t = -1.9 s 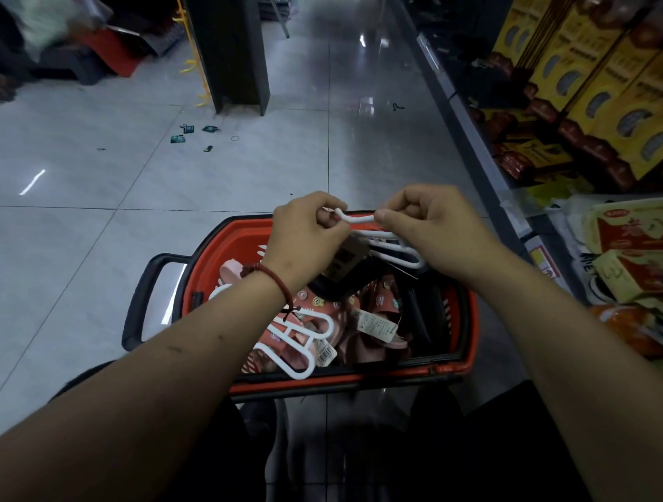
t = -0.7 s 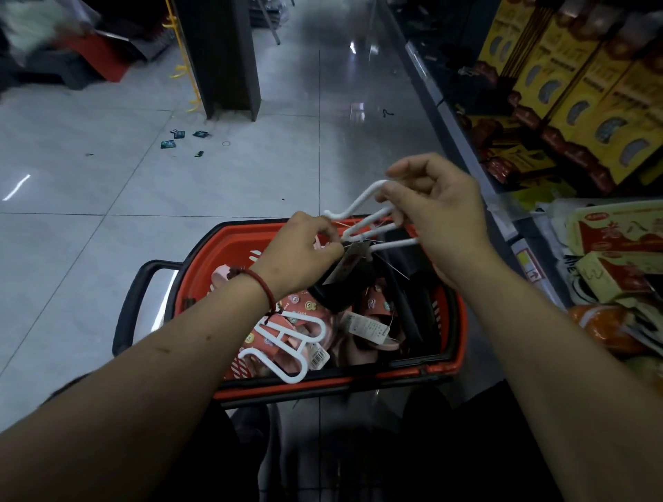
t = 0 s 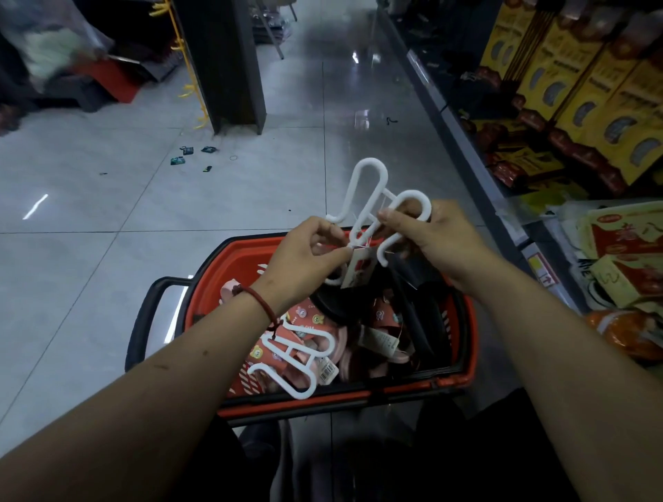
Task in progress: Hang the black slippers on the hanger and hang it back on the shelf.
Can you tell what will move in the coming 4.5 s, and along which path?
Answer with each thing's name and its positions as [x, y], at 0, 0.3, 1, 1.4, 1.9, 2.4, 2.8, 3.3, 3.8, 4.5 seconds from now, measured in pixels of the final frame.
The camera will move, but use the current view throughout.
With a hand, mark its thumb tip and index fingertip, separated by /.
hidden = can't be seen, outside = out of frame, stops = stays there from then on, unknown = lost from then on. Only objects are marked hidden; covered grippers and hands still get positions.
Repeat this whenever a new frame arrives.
white plastic slipper hanger: [373, 212] [379, 213] [372, 240] [368, 240] [365, 238] [366, 243] [357, 242] [331, 206] [328, 204] [327, 228]
left hand: [349, 251]/[342, 241] [356, 225]/[337, 196] [357, 225]/[368, 220] [357, 224]/[366, 217] [356, 231]/[364, 225] [365, 237]/[371, 227] [350, 226]/[357, 230] [302, 186]/[313, 184] [298, 182]/[311, 180] [310, 200]/[318, 208]
right hand: [381, 215]/[379, 227] [386, 211]/[384, 218] [370, 230]/[382, 226] [377, 216]/[380, 213] [375, 216]/[386, 217] [382, 219]/[386, 228] [428, 233]/[427, 246] [386, 322]/[392, 330] [339, 256]/[339, 244] [410, 193]/[395, 205]

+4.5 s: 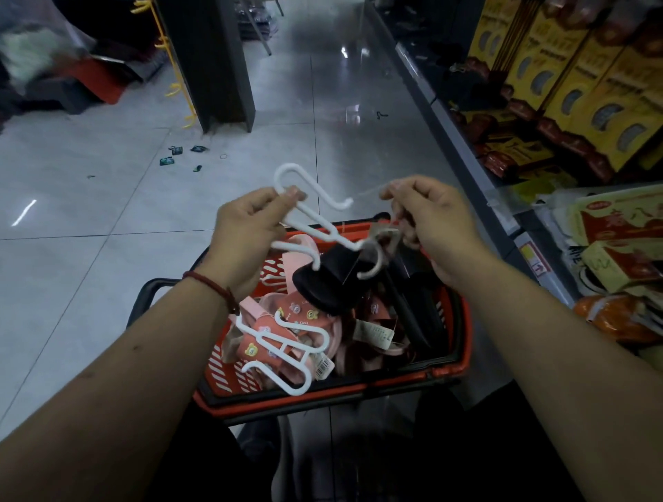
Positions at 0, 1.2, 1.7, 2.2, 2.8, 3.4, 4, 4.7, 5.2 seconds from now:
white plastic slipper hanger: [316, 223] [330, 253] [297, 212] [265, 199] [300, 213] [328, 218] [345, 224] [458, 242] [455, 256]
black slipper: [416, 300] [416, 300] [416, 300] [416, 300] [416, 300] [416, 300] [416, 300] [436, 293] [433, 270]
left hand: [298, 195]/[306, 203] [316, 210]/[330, 224] [260, 174]/[276, 182] [222, 167]/[233, 171] [260, 202]/[275, 207] [297, 210]/[311, 215] [333, 259]/[341, 260] [411, 270]/[400, 254] [411, 272]/[405, 226]
right hand: [398, 185]/[384, 197] [391, 205]/[386, 199] [378, 235]/[373, 239] [398, 242]/[395, 248] [370, 223]/[370, 225] [368, 223]/[364, 237] [337, 232]/[330, 220] [444, 237]/[459, 249] [443, 257]/[465, 265]

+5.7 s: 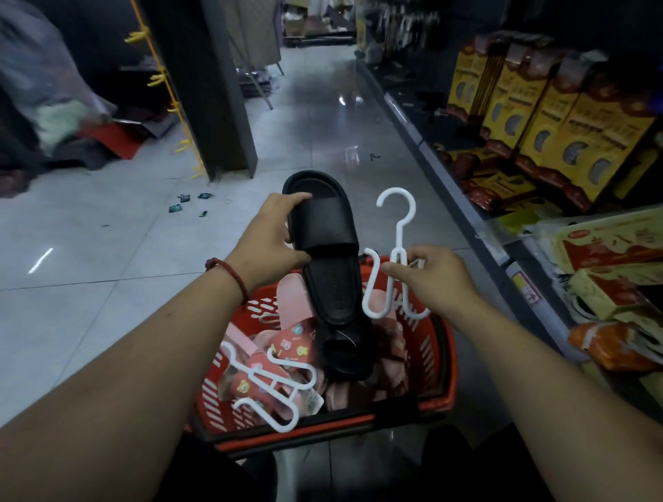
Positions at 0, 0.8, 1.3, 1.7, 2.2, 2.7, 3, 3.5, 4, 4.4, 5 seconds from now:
white plastic slipper hanger: [398, 264] [365, 254] [391, 257] [309, 251] [274, 265] [286, 248] [282, 245] [253, 250] [203, 261] [170, 245] [156, 243]
black slipper: [324, 246] [235, 337] [251, 338] [251, 338] [251, 338] [251, 338] [251, 338] [251, 338] [249, 317] [266, 297] [282, 321]
black slipper: [347, 350] [347, 350] [329, 276] [254, 279] [225, 254] [230, 266] [234, 271] [210, 290] [169, 320] [170, 309] [170, 304]
left hand: [308, 257]/[310, 196] [278, 292]/[282, 268] [345, 279]/[319, 287] [245, 239]/[266, 245] [243, 248]/[253, 256] [241, 275]/[235, 283] [232, 274]/[233, 298] [255, 301]/[238, 234] [218, 304]/[189, 248] [199, 282]/[152, 240] [195, 273]/[145, 240]
right hand: [383, 263]/[400, 275] [354, 250]/[369, 264] [378, 252]/[394, 266] [295, 250]/[315, 264] [261, 262]/[287, 277] [286, 248]/[288, 254] [283, 245]/[283, 248] [254, 254]/[247, 244] [255, 335]/[266, 323] [282, 289]/[292, 289] [285, 331]/[299, 319]

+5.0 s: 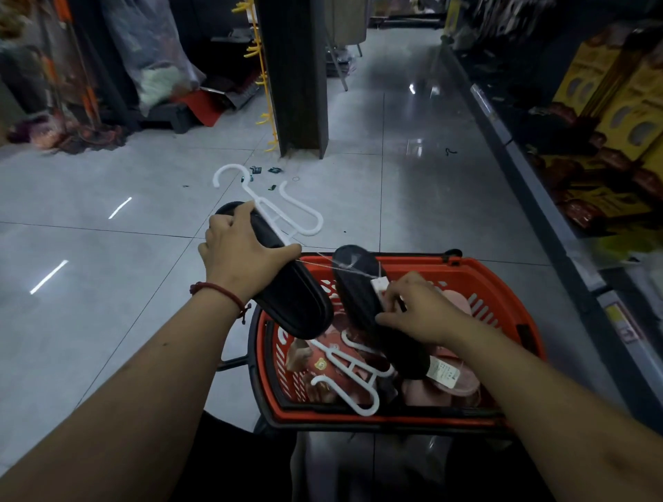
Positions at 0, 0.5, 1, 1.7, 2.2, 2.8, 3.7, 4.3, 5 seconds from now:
white plastic slipper hanger: [269, 210] [293, 215] [298, 229] [346, 239] [344, 208] outside hidden hidden hidden
black slipper: [375, 308] [369, 285] [359, 295] [389, 228] [378, 240] outside hidden hidden hidden
black slipper: [278, 271] [288, 275] [283, 285] [317, 292] [304, 245] [479, 253] hidden hidden hidden
left hand: [301, 246]/[258, 206] [316, 256]/[276, 207] [315, 271]/[288, 220] [353, 286]/[335, 219] [350, 255]/[330, 192] [552, 312]/[555, 178] unknown
right hand: [373, 318]/[387, 309] [377, 290]/[390, 280] [379, 300]/[404, 283] [409, 267]/[416, 262] [417, 264]/[445, 237] outside unknown

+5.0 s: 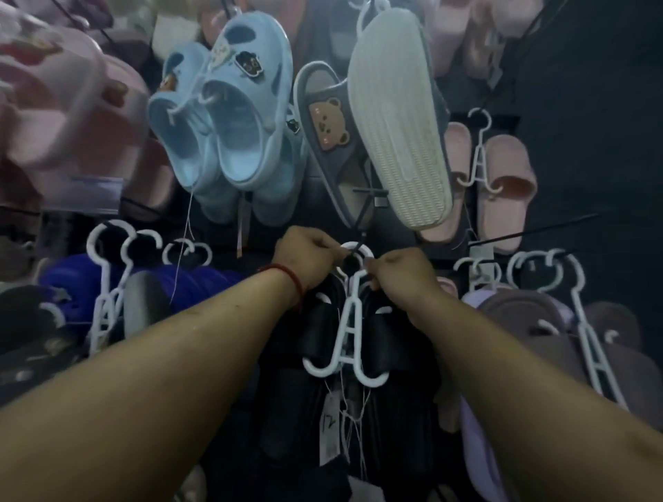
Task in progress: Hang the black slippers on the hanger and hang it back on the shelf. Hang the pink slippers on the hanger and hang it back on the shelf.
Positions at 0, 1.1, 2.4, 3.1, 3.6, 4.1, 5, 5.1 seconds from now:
white plastic slipper hanger: [350, 319] [312, 379] hidden hidden hidden hidden hidden hidden
black slipper: [399, 373] [351, 448] hidden hidden hidden hidden hidden hidden
black slipper: [298, 362] [233, 430] hidden hidden hidden hidden hidden hidden
left hand: [347, 254]/[343, 256] outside unknown
right hand: [366, 261]/[374, 287] outside unknown

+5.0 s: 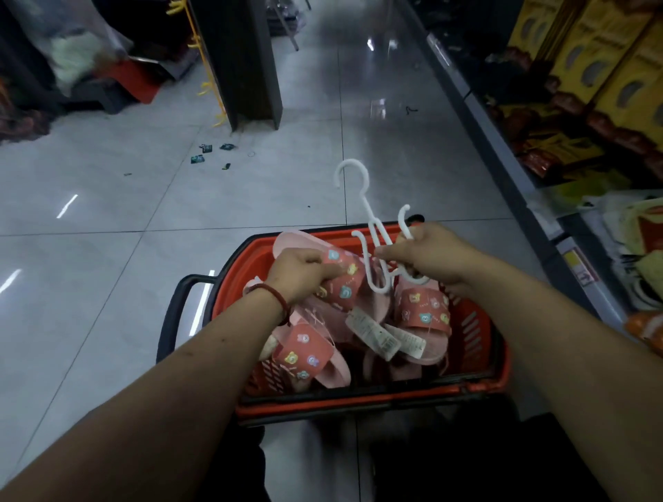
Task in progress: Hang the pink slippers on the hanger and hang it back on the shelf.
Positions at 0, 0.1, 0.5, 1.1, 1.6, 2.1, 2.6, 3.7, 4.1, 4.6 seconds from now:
white plastic slipper hanger: [376, 233] [382, 216] [365, 198] [334, 219] [354, 179] [369, 170] [348, 205] [193, 195] [230, 202] [337, 221]
pink cartoon-print slipper: [331, 274] [323, 248] [298, 211] [279, 199] [312, 187] [328, 211] [331, 249] [158, 249] [196, 265] [285, 258]
pink cartoon-print slipper: [306, 350] [306, 350] [306, 350] [306, 350] [306, 350] [306, 350] [306, 350] [293, 339] [315, 273] [407, 205]
left hand: [344, 269]/[337, 274] [330, 236]/[325, 242] [290, 221]/[295, 221] [275, 209]/[277, 206] [301, 211]/[318, 210] [324, 236]/[337, 246] [354, 266]/[333, 210] [203, 246]/[188, 227] [249, 256]/[234, 230] [323, 268]/[319, 247]
right hand: [375, 251]/[398, 258] [380, 237]/[399, 246] [365, 217]/[392, 216] [345, 250]/[350, 230] [345, 213]/[362, 200] [362, 173]/[377, 189] [335, 202]/[346, 209] [337, 356]/[333, 342] [352, 242]/[353, 225] [425, 158]/[437, 166]

